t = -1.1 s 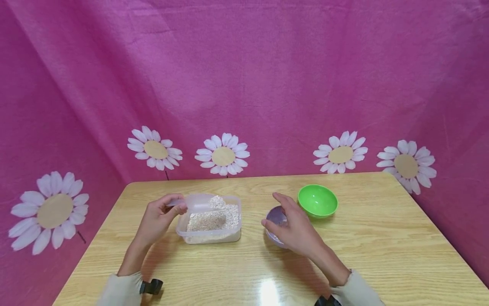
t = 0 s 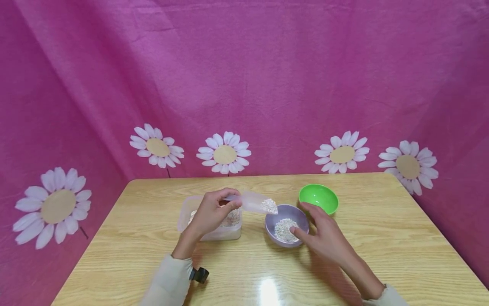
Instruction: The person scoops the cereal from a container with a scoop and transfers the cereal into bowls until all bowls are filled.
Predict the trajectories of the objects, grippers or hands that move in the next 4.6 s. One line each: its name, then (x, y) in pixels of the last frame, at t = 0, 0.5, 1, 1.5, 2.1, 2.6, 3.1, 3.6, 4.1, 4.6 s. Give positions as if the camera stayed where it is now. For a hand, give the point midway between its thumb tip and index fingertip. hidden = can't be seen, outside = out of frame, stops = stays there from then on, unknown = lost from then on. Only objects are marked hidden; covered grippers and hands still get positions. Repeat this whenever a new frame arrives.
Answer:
translucent plastic scoop: (253, 202) (265, 210) (269, 214) (268, 210) (256, 203) (235, 197) (215, 200) (197, 205) (192, 209) (193, 216)
left hand: (245, 199) (259, 204) (264, 209) (263, 206) (249, 199) (227, 194) (208, 197) (192, 204) (189, 206) (191, 212)
right hand: (296, 212) (295, 216) (296, 220) (296, 220) (294, 215) (287, 210) (267, 210) (250, 212) (241, 214) (237, 215)

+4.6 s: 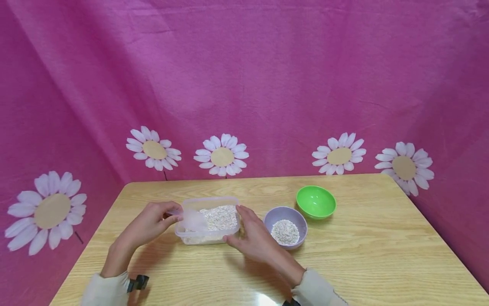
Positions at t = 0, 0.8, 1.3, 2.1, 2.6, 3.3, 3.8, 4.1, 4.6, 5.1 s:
translucent plastic scoop: (190, 218) (204, 222) (211, 222) (198, 213) (194, 206) (218, 205) (243, 203) (257, 206) (264, 212) (268, 219)
left hand: (188, 215) (203, 217) (210, 221) (195, 209) (188, 204) (211, 201) (236, 200) (249, 201) (257, 206) (263, 212)
right hand: (235, 217) (236, 216) (236, 216) (243, 207) (252, 205) (281, 206) (288, 209) (294, 213) (296, 218) (294, 223)

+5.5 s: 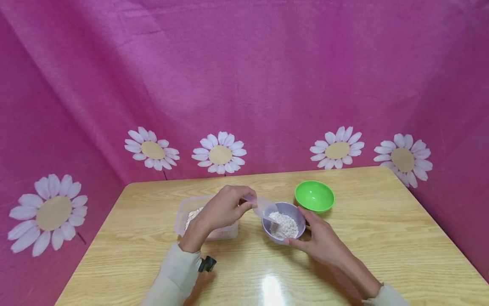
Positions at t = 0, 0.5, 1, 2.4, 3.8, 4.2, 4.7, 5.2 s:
translucent plastic scoop: (265, 209) (261, 206) (239, 201) (189, 214) (196, 220) (203, 222) (211, 220) (213, 220)
left hand: (259, 202) (255, 202) (230, 198) (184, 210) (195, 217) (201, 218) (210, 218) (210, 218)
right hand: (293, 218) (292, 218) (286, 211) (239, 214) (236, 213) stops

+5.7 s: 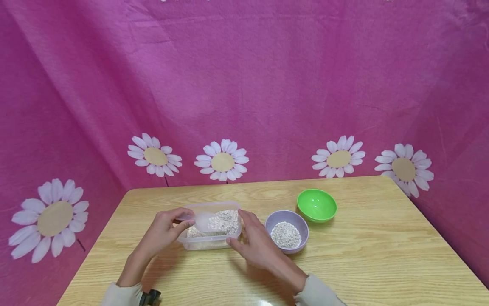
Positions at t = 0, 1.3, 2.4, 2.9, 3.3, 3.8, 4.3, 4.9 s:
translucent plastic scoop: (205, 222) (235, 209) (268, 219) (270, 213) (268, 212) (249, 210) (216, 207) (193, 217)
left hand: (201, 217) (229, 205) (262, 214) (266, 209) (262, 208) (243, 207) (210, 206) (190, 214)
right hand: (238, 220) (286, 214) (297, 226) (297, 226) (297, 226) (296, 221) (282, 218) (251, 221)

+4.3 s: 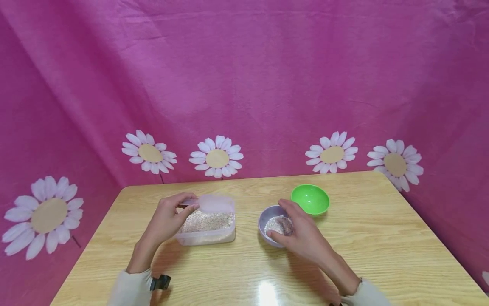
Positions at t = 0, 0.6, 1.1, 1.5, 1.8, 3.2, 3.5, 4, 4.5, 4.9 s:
translucent plastic scoop: (210, 203) (188, 213) (181, 214) (183, 218) (192, 223) (203, 220) (196, 213) (194, 205) (224, 201) (249, 205)
left hand: (204, 202) (184, 210) (180, 210) (183, 213) (190, 217) (200, 215) (191, 209) (188, 203) (216, 199) (241, 200)
right hand: (275, 213) (245, 216) (230, 219) (228, 217) (230, 214) (237, 209) (246, 206) (274, 207) (286, 211) (286, 214)

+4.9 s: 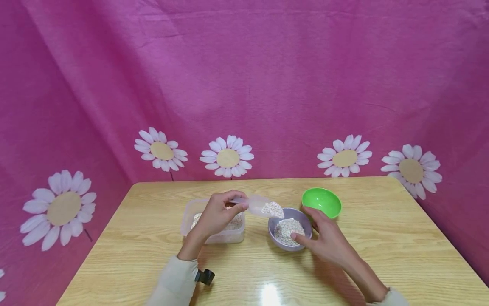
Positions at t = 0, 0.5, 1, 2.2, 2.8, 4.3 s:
translucent plastic scoop: (259, 207) (269, 213) (270, 206) (243, 203) (209, 207) (206, 220)
left hand: (251, 201) (263, 207) (265, 200) (235, 199) (203, 205) (204, 215)
right hand: (297, 217) (297, 222) (298, 223) (286, 215) (258, 216) (241, 217)

